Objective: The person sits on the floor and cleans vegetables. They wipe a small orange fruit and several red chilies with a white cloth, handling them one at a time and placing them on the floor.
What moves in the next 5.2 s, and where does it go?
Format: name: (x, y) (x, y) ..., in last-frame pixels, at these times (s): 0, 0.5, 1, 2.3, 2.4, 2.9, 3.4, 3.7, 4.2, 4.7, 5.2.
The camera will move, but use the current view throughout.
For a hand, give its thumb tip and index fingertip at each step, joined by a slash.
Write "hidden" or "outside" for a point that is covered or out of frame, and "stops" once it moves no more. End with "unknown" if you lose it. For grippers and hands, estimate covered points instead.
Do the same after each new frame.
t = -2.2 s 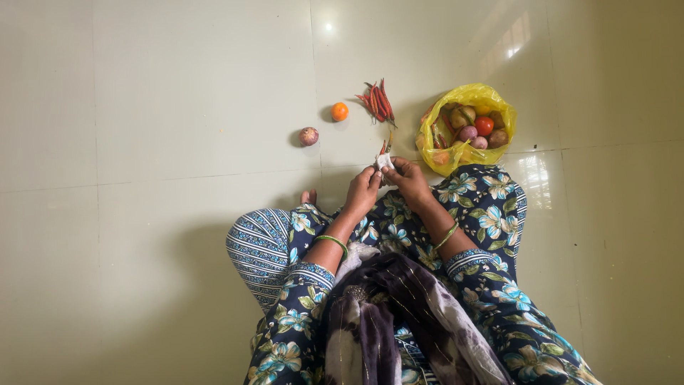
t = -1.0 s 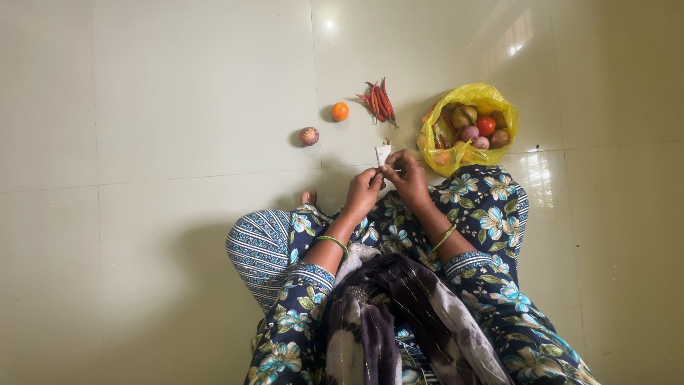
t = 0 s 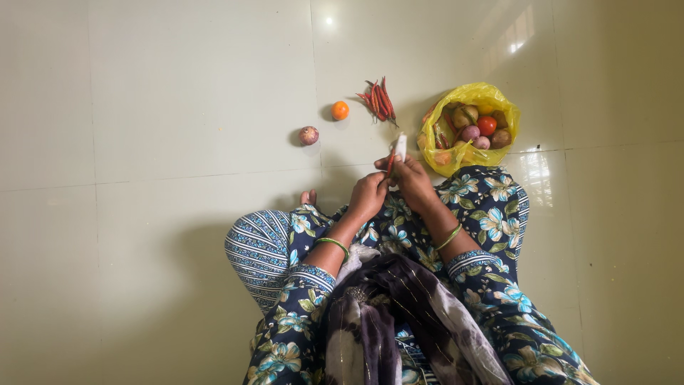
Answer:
small white cloth: (401, 148) (430, 139) (388, 156) (424, 141) (429, 140) (409, 148) (388, 154) (403, 146) (431, 137) (386, 153) (416, 138)
pair of red and green chilies: (391, 164) (389, 161) (384, 159) (398, 169) (400, 168) (381, 154) (383, 159) (392, 162) (389, 159) (383, 157) (399, 169)
left hand: (388, 181)/(389, 181) (386, 176)/(389, 178) (383, 175)/(383, 178) (390, 180)/(392, 184) (390, 180)/(392, 184) (379, 169)/(381, 172) (383, 174)/(382, 177) (390, 180)/(391, 180) (387, 175)/(390, 177) (384, 174)/(385, 176) (394, 185)/(394, 187)
right hand: (398, 157)/(387, 159) (424, 145)/(414, 144) (383, 167)/(374, 166) (416, 147)/(407, 152) (421, 146)/(413, 150) (403, 156)/(394, 155) (386, 164)/(378, 165) (400, 155)/(391, 160) (422, 144)/(412, 144) (384, 164)/(374, 165) (412, 147)/(403, 152)

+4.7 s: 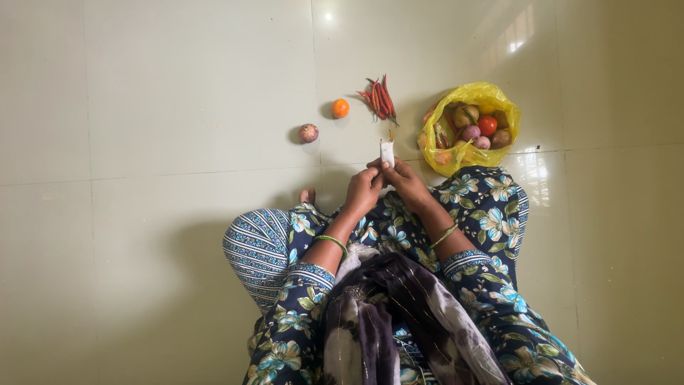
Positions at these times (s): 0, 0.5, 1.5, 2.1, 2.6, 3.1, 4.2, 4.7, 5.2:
small white cloth: (387, 153) (416, 138) (385, 156) (409, 146) (435, 140) (390, 153) (429, 141) (418, 141) (385, 156)
pair of red and green chilies: (384, 157) (399, 169) (382, 154) (397, 171) (399, 167) (382, 154) (402, 169) (396, 162) (380, 156)
left hand: (385, 174)/(385, 176) (394, 185)/(395, 187) (381, 174)/(381, 176) (394, 185)/(394, 186) (393, 184)/(393, 187) (383, 172)/(384, 173) (395, 186)/(391, 188) (391, 181)/(392, 183) (380, 172)/(381, 170)
right hand: (385, 164)/(374, 165) (412, 147)/(404, 152) (383, 166)/(373, 166) (405, 152)/(395, 160) (427, 144)/(417, 147) (389, 162)/(378, 161) (422, 147)/(412, 150) (414, 148)/(398, 148) (383, 166)/(374, 167)

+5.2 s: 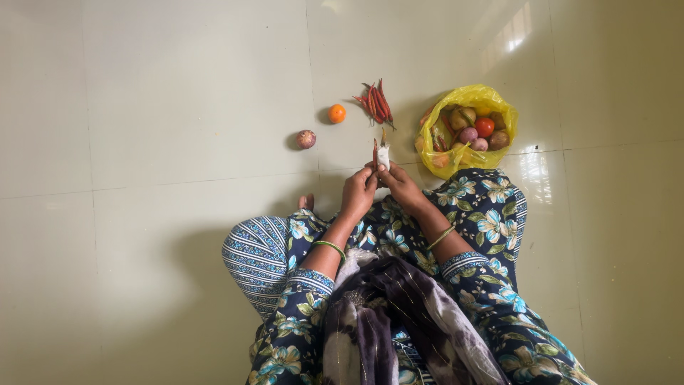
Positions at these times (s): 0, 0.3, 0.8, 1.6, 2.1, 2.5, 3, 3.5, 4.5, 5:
small white cloth: (383, 157) (386, 156) (425, 140) (383, 158) (394, 152) (416, 142) (423, 141) (383, 159) (433, 140) (390, 152)
pair of red and green chilies: (377, 157) (383, 162) (398, 169) (381, 157) (389, 168) (397, 172) (384, 159) (380, 158) (394, 170) (376, 156)
left hand: (378, 173)/(378, 171) (381, 177)/(382, 179) (391, 187)/(388, 189) (380, 175)/(380, 175) (389, 184)/(389, 185) (392, 187)/(391, 189) (383, 176)/(385, 179) (380, 176)/(381, 175) (389, 186)/(387, 188) (377, 173)/(377, 174)
right hand: (381, 167)/(372, 168) (384, 165)/(373, 168) (418, 147)/(407, 150) (382, 167)/(372, 165) (392, 159)/(380, 165) (411, 149)/(402, 154) (416, 148)/(404, 148) (381, 166)/(371, 168) (425, 145)/(416, 149) (390, 160)/(378, 161)

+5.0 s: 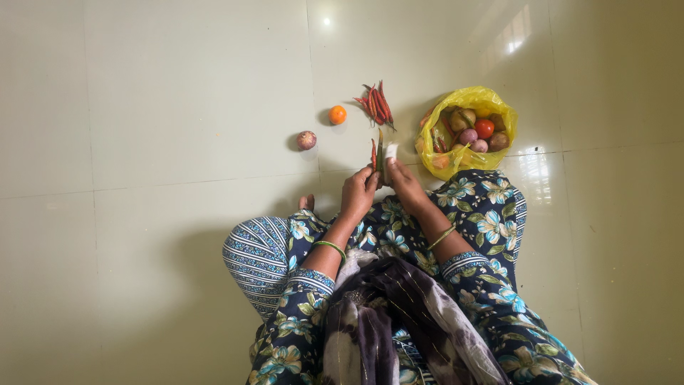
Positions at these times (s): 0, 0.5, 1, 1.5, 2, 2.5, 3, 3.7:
small white cloth: (391, 152) (380, 161) (396, 152) (425, 143) (401, 148) (385, 161) (422, 146) (385, 160)
pair of red and green chilies: (377, 156) (379, 156) (387, 165) (397, 169) (382, 161) (382, 163) (400, 175) (383, 156)
left hand: (378, 173)/(378, 175) (379, 176)/(377, 177) (387, 181)/(385, 180) (392, 185)/(388, 187) (382, 176)/(383, 179) (383, 181)/(384, 180) (394, 190)/(391, 194) (381, 175)/(381, 174)
right hand: (392, 160)/(379, 161) (381, 168)/(372, 170) (394, 157)/(383, 163) (422, 148)/(414, 151) (404, 152)/(387, 154) (382, 166)/(371, 170) (417, 148)/(408, 153) (384, 166)/(371, 167)

